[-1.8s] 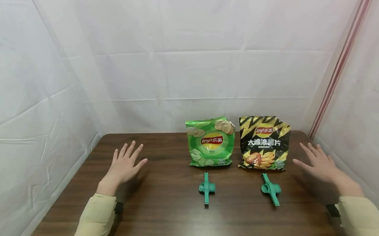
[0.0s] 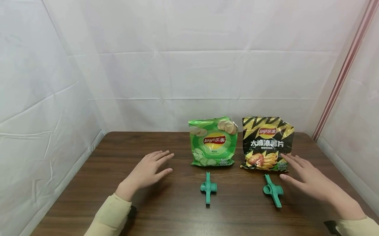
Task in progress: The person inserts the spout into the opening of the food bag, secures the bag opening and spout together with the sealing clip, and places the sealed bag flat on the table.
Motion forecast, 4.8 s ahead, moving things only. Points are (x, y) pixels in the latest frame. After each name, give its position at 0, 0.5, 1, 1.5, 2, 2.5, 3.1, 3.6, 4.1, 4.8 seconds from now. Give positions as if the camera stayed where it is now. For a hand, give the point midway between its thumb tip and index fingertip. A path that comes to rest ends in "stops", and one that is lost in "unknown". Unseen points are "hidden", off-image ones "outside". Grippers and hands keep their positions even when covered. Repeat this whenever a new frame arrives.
left hand: (170, 160) (177, 162) (181, 162) (186, 162) (191, 162) (194, 163) (196, 164) (198, 164) unknown
right hand: (272, 162) (261, 165) (248, 167) (236, 168) (229, 170) (221, 172) (212, 177) (208, 180) (209, 184) (210, 185)

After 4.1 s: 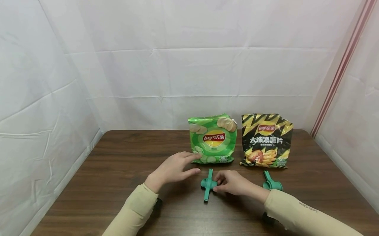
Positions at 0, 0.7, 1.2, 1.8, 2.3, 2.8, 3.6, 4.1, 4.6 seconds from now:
teal hinged sealing clip: (208, 185) (209, 185) (211, 183) (212, 179) (213, 174) (213, 172) (212, 170) (211, 168) (210, 165)
teal capped spout: (211, 185) (212, 185) (213, 183) (214, 178) (214, 173) (214, 170) (214, 167) (214, 164) (214, 161)
right hand: (209, 182) (210, 182) (211, 178) (212, 173) (212, 168) (211, 165) (209, 161) (210, 159) (210, 156)

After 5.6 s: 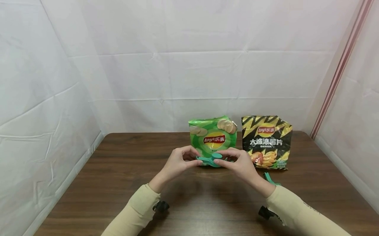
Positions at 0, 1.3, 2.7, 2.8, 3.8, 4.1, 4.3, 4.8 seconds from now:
teal hinged sealing clip: (211, 163) (210, 162) (210, 164) (210, 165) (209, 167) (209, 169) (209, 170) (208, 174)
left hand: (198, 158) (193, 155) (192, 160) (192, 161) (192, 164) (191, 166) (190, 167) (189, 172)
right hand: (210, 155) (209, 156) (207, 158) (207, 158) (207, 159) stops

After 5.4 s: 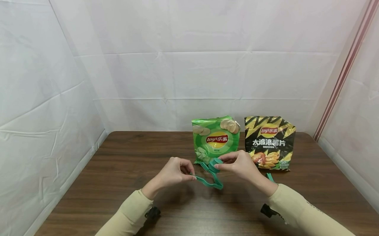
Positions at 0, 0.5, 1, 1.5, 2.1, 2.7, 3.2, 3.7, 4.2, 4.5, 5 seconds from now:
teal hinged sealing clip: (210, 178) (211, 183) (213, 184) stops
teal capped spout: (216, 164) (218, 165) (220, 164) (219, 163) (220, 163) (221, 162) (223, 162) (224, 159) (227, 158) stops
left hand: (191, 175) (191, 178) (193, 180) (193, 181) (194, 181) (194, 183) (193, 184) (191, 178) (190, 158) (189, 146) (191, 125)
right hand: (211, 161) (213, 161) (216, 160) (215, 160) (216, 159) (217, 158) (220, 157) (221, 154) (223, 154) stops

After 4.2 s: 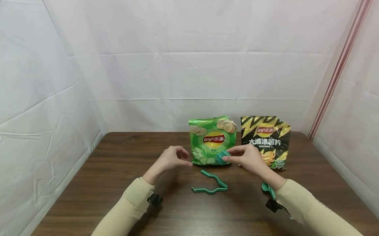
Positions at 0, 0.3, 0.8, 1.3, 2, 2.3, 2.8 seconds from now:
teal capped spout: (223, 157) (224, 157) (224, 156) (227, 154) (229, 151) (230, 147) (235, 137)
left hand: (187, 158) (186, 146) (188, 125) (192, 123) (193, 126) stops
right hand: (219, 154) (220, 153) (221, 152) (223, 150) (226, 148) (227, 145) (232, 135)

